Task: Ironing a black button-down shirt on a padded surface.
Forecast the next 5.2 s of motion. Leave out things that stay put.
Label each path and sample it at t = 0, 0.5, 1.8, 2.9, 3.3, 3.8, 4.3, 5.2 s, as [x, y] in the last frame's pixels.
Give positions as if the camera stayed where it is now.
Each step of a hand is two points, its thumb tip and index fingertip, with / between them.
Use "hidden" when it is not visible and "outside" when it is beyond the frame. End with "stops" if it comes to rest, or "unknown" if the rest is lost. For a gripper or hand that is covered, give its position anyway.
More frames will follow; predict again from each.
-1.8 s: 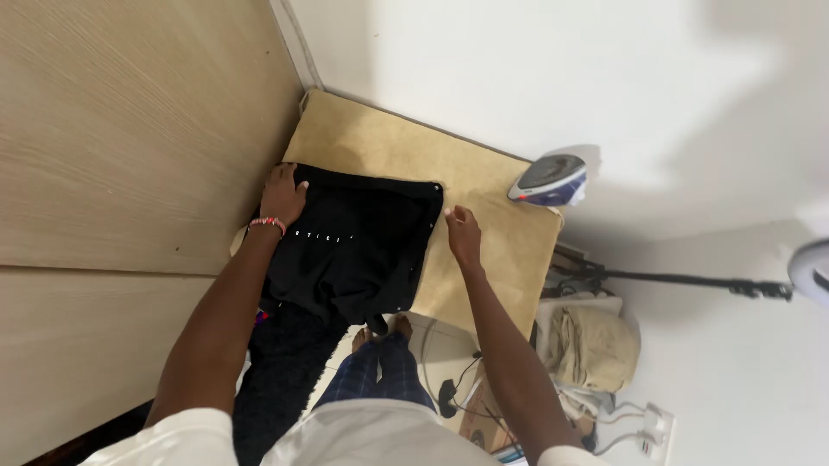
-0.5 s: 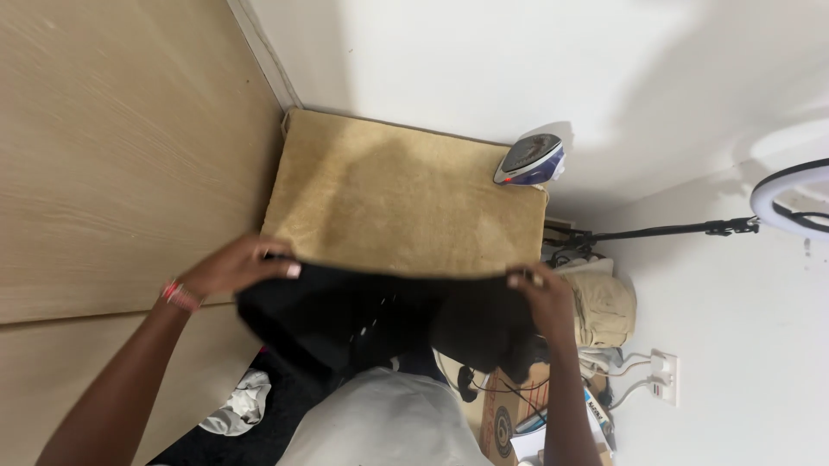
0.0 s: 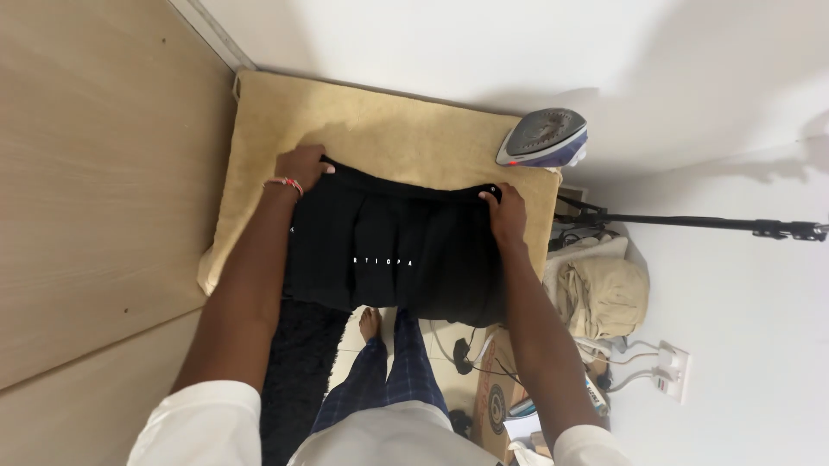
black button-down shirt: [392, 249] [387, 235] [397, 233] [401, 243] [397, 239] [387, 237] [375, 239] [385, 243]
purple and white iron: [545, 140] [545, 140] [487, 153] [477, 188] [437, 177] [383, 168] [340, 171] [406, 181]
left hand: [333, 167]/[323, 161] [425, 220]/[428, 187] [366, 195]/[360, 166] [388, 186]/[378, 175] [352, 172]/[342, 166] [325, 172]/[308, 169] [290, 229]/[266, 236] [324, 208]/[323, 170]
right hand: [482, 192]/[494, 188] [435, 224]/[440, 191] [502, 157]/[507, 126] [482, 196]/[479, 172] [439, 183]/[440, 160] [379, 171]/[372, 145] [331, 175]/[321, 154] [407, 187]/[394, 164]

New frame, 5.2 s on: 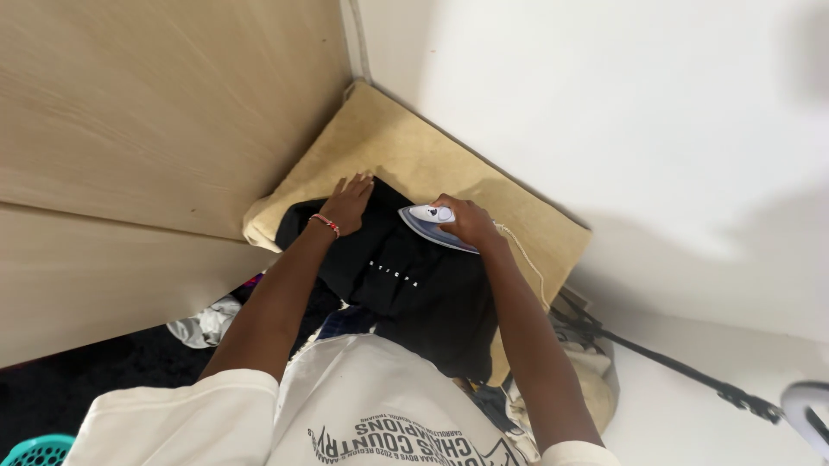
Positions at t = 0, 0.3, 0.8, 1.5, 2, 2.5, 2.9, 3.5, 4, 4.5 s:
black button-down shirt: [395, 269] [398, 269] [403, 263] [408, 257] [410, 259] [409, 260] [406, 268] [422, 279] [427, 280] [416, 270]
purple and white iron: [438, 225] [480, 251] [507, 248] [415, 179] [405, 177] [411, 192] [465, 233] [542, 258] [559, 267] [588, 254]
left hand: [355, 214]/[370, 182] [397, 207]/[412, 185] [398, 212]/[372, 173] [373, 218]/[353, 181] [364, 187]/[346, 164] [356, 147]/[366, 114] [384, 187]/[375, 162] [439, 208]/[416, 171] [427, 210]/[405, 174] [334, 247]/[311, 216]
right hand: [438, 231]/[435, 207] [472, 251]/[471, 227] [495, 257]/[501, 236] [415, 193]/[420, 173] [406, 193]/[406, 172] [401, 196]/[407, 175] [454, 231]/[457, 213] [511, 276]/[517, 257] [529, 294]/[535, 276] [552, 277]/[559, 259]

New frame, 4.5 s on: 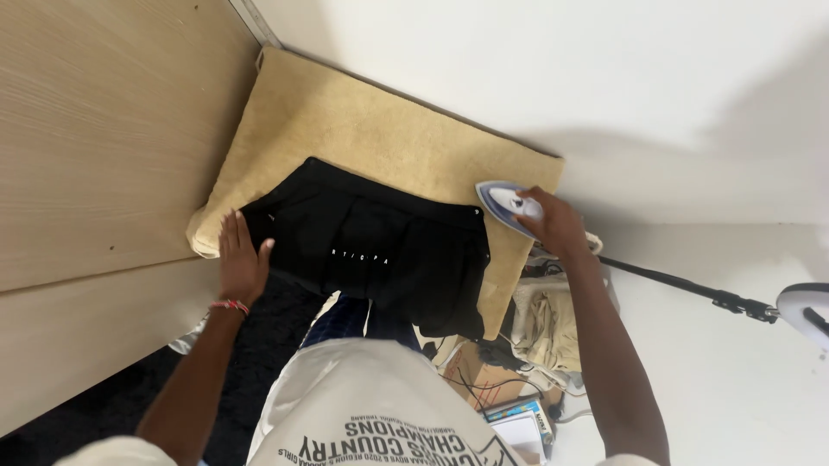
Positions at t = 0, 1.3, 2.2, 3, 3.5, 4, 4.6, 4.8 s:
black button-down shirt: [363, 246] [358, 255] [373, 260] [385, 318] [308, 400] outside outside outside
purple and white iron: [514, 208] [424, 224] [549, 172] stops
left hand: [272, 240]/[238, 212] [342, 186]/[347, 167] [409, 208]/[387, 216] [357, 333]/[355, 318] [262, 391]/[288, 366] outside outside outside
right hand: [514, 219]/[520, 196] [450, 228]/[452, 202] [591, 176]/[569, 170] [597, 225]/[576, 227] [349, 362]/[357, 347] outside/[123, 394] [200, 314]/[224, 293] [99, 424]/[59, 368]

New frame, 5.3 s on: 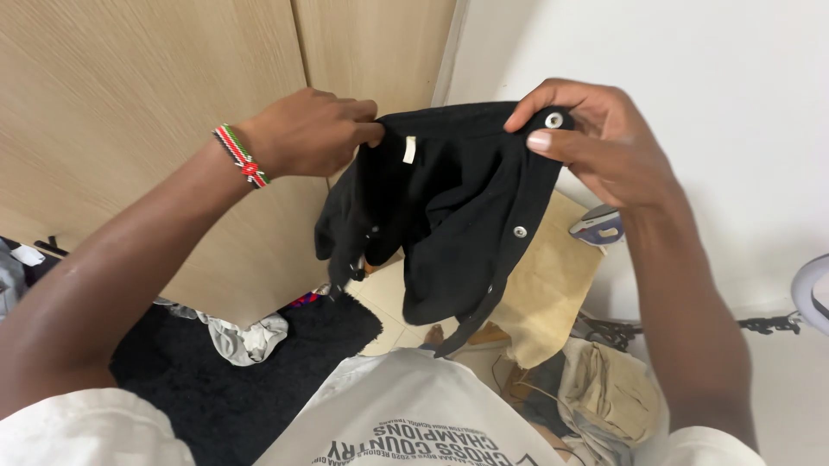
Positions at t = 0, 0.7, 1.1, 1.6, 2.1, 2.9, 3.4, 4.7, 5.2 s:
black button-down shirt: [440, 214] [470, 255] [436, 266] [439, 246] [516, 204] [540, 198] [497, 207] [510, 240] [513, 245]
left hand: [355, 152]/[369, 142] [350, 233]/[384, 236] [405, 242]/[402, 227] [472, 187]/[469, 180] [550, 161]/[541, 151] [581, 168]/[584, 175] [545, 200]/[545, 188] [479, 199]/[516, 169] [485, 184]/[491, 177]
right hand: [533, 146]/[519, 128] [618, 179]/[577, 156] [528, 225]/[512, 214] [532, 221]/[531, 211] [571, 186]/[573, 177] [593, 181]/[601, 176] [560, 191]/[566, 190] [591, 248]/[604, 232] [574, 271]/[621, 225]

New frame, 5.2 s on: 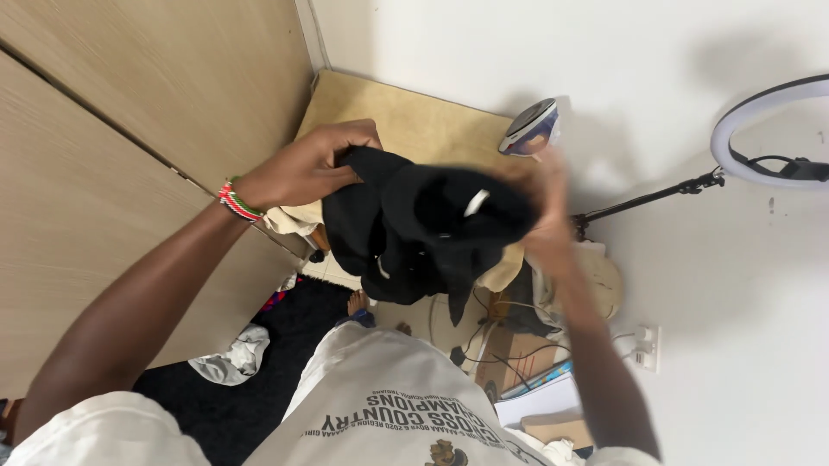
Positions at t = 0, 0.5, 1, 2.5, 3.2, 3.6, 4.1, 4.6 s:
black button-down shirt: [421, 227] [392, 224] [397, 246] [400, 207] [397, 194] stops
left hand: [371, 179]/[374, 171] [305, 147]/[315, 131] [318, 240]/[313, 217] [391, 175]/[397, 163] [396, 165]/[391, 150] [395, 164]/[391, 162] [396, 161]/[390, 160] [396, 165]/[392, 155]
right hand: [488, 226]/[517, 169] [493, 200]/[510, 187] [477, 241]/[486, 240] [403, 181]/[410, 171] [413, 164]/[410, 159] [407, 152]/[410, 145] [407, 156]/[407, 157] [415, 152]/[412, 159]

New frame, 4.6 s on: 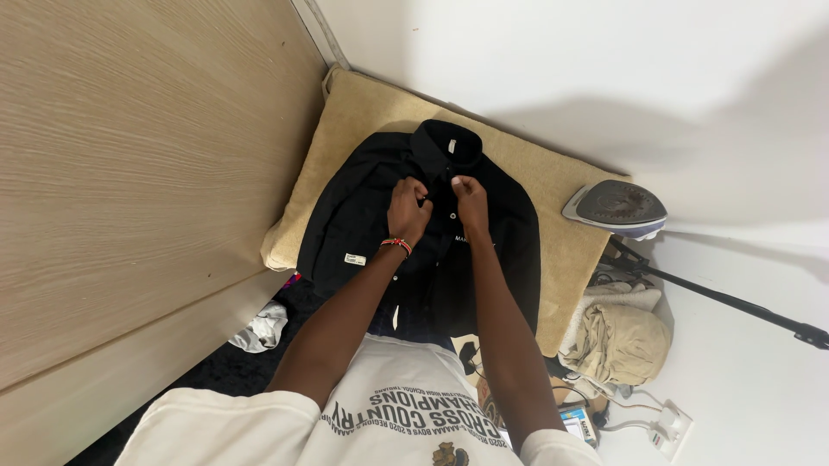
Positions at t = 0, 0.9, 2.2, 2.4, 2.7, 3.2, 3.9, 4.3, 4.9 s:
black button-down shirt: [427, 239] [424, 240] [426, 243] [426, 244] [423, 245] [418, 241] [416, 252] [416, 269] [416, 269]
left hand: [427, 204]/[423, 192] [431, 221]/[420, 204] [431, 213]/[427, 207] [430, 216]/[426, 209] [427, 215]/[424, 208] [399, 238]/[393, 235] [399, 269]/[391, 261] [393, 296]/[395, 278] [407, 294]/[411, 274]
right hand: [456, 179]/[451, 183] [439, 211]/[446, 215] [439, 216]/[440, 213] [439, 217]/[439, 214] [433, 217]/[435, 215] [406, 275]/[429, 262] [427, 274]/[435, 273] [425, 286]/[432, 279] [412, 293]/[420, 287]

